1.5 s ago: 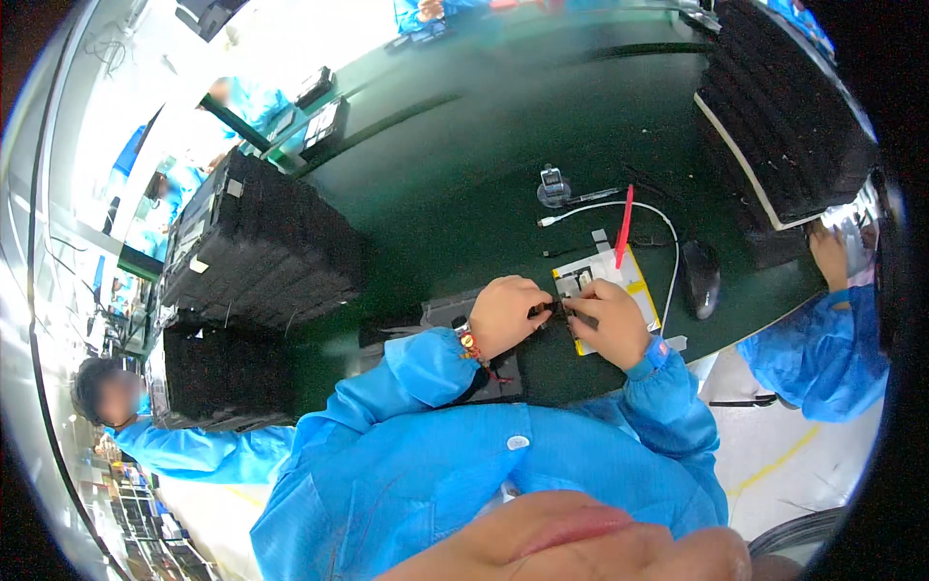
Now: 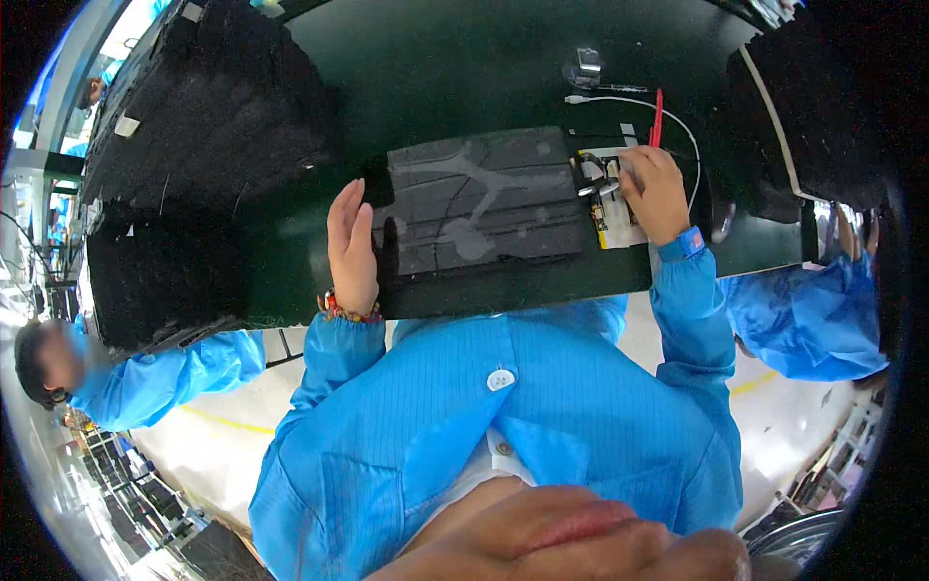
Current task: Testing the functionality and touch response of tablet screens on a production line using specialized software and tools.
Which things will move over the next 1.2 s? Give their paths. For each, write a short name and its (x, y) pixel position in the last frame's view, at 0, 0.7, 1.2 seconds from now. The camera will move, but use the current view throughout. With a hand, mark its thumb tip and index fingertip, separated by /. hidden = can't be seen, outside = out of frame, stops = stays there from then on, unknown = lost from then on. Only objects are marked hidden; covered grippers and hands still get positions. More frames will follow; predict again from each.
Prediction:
left hand: (363, 209)/(355, 183) (341, 142)/(377, 143) (378, 138)/(413, 142)
right hand: (628, 176)/(625, 155) (681, 322)/(695, 312) (746, 450)/(723, 448)

